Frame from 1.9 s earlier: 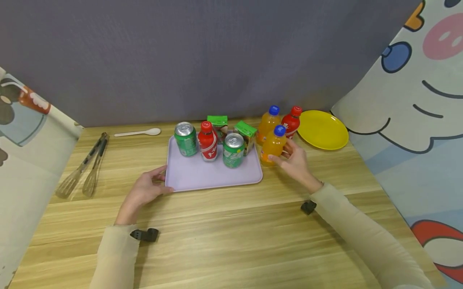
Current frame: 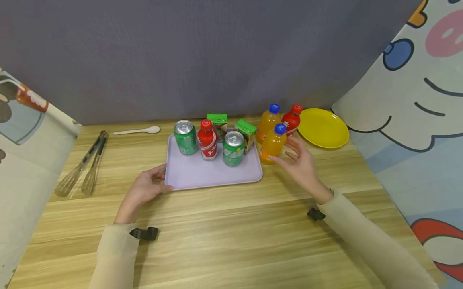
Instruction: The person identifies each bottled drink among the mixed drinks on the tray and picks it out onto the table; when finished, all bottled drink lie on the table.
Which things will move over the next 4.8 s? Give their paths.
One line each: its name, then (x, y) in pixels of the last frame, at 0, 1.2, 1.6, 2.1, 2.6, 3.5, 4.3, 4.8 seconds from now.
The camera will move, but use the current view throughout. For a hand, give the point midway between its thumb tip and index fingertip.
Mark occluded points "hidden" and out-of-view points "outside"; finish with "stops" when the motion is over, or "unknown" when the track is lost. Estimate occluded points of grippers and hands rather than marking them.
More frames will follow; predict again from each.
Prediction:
right hand: (283, 147) (240, 154) (226, 148) (213, 139) (205, 135) (204, 131) (203, 135) (200, 138)

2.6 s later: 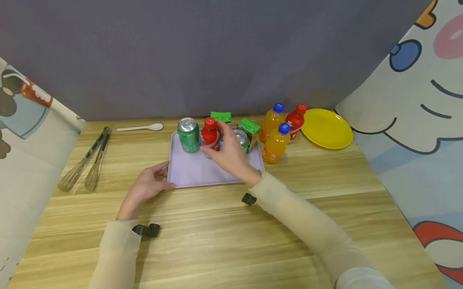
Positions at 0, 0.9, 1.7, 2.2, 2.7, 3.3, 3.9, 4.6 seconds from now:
red bottle with red cap: (211, 137) (209, 137) (207, 141) (205, 144) (209, 150) (223, 157) (245, 160) (271, 166)
right hand: (209, 133) (208, 130) (206, 133) (203, 136) (207, 143) (221, 152) (244, 155) (273, 162)

